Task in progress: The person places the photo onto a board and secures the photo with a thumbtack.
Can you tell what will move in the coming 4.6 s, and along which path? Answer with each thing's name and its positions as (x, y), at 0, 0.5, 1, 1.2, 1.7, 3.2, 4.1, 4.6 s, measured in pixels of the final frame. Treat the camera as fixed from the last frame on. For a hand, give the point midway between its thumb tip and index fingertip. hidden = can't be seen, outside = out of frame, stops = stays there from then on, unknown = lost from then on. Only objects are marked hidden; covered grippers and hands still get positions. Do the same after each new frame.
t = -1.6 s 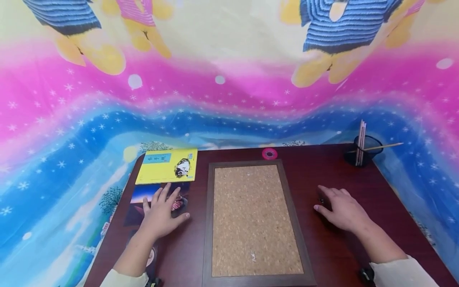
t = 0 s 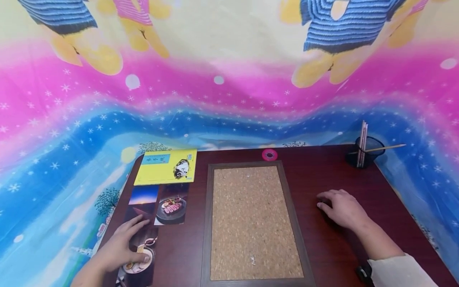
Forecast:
ramen bowl photo: (138, 258) (138, 255) (138, 253) (138, 252) (138, 255) (150, 245) (171, 227) (193, 222)
small metal thumbtack: hidden hidden hidden hidden hidden (318, 197) (313, 195) (308, 193)
left hand: (151, 240) (147, 245) (147, 246) (147, 246) (146, 248) (157, 236) (179, 217) (202, 209)
right hand: (322, 201) (321, 202) (322, 202) (322, 200) (321, 197) (321, 197) (316, 194) (310, 193)

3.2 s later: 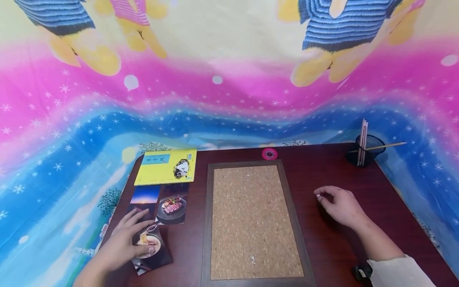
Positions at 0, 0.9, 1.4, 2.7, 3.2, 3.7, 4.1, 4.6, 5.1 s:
ramen bowl photo: (147, 246) (170, 228) (195, 219) (227, 196) (229, 192) stops
small metal thumbtack: (318, 196) (313, 194) (307, 193) (291, 188) (285, 186) (267, 179) (250, 175) (239, 173) (231, 171)
left hand: (157, 236) (179, 217) (201, 209) (233, 187) (236, 184) (235, 184) (235, 184) (231, 189) (231, 186)
right hand: (321, 196) (316, 194) (310, 192) (294, 189) (288, 186) (269, 179) (253, 174) (240, 172) (234, 171)

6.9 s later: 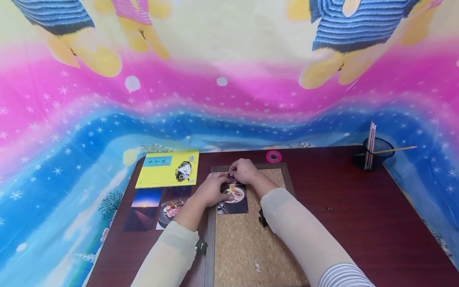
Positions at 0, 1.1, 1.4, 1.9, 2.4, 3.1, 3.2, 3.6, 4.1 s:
left hand: (234, 189) (234, 190) (234, 190) (235, 190) (235, 191) (226, 197) (222, 197) (208, 197) (197, 200)
right hand: (232, 174) (233, 175) (233, 175) (234, 173) (247, 174) (263, 183) (266, 185) (282, 191) (293, 196)

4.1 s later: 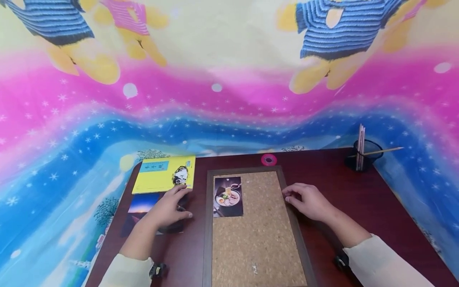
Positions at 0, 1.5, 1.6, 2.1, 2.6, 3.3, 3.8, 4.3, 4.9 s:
steak plate photo: (172, 218) (172, 218) (171, 212) (173, 211) (173, 206) (184, 198) (198, 194) (213, 192) (221, 192)
left hand: (194, 203) (179, 215) (179, 215) (179, 214) (179, 206) (192, 195) (207, 192) (221, 192) (229, 192)
right hand: (287, 196) (324, 204) (324, 205) (328, 203) (330, 204) (325, 207) (325, 208) (325, 207) (325, 201)

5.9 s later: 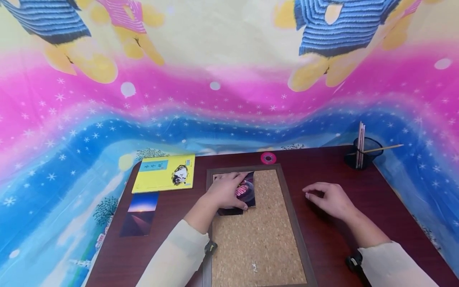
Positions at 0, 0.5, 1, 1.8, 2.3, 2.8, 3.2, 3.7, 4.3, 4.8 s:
steak plate photo: (242, 190) (252, 189) (260, 190) stops
small metal thumbtack: (305, 193) (298, 191) (293, 189) (282, 186) (272, 179) (266, 175) (262, 174) (257, 174) stops
left hand: (250, 189) (259, 188) (267, 190) (271, 194) (269, 193) (262, 194) (257, 195) unknown
right hand: (308, 193) (302, 191) (296, 189) (284, 186) (274, 180) (269, 177) (264, 174) (259, 175) stops

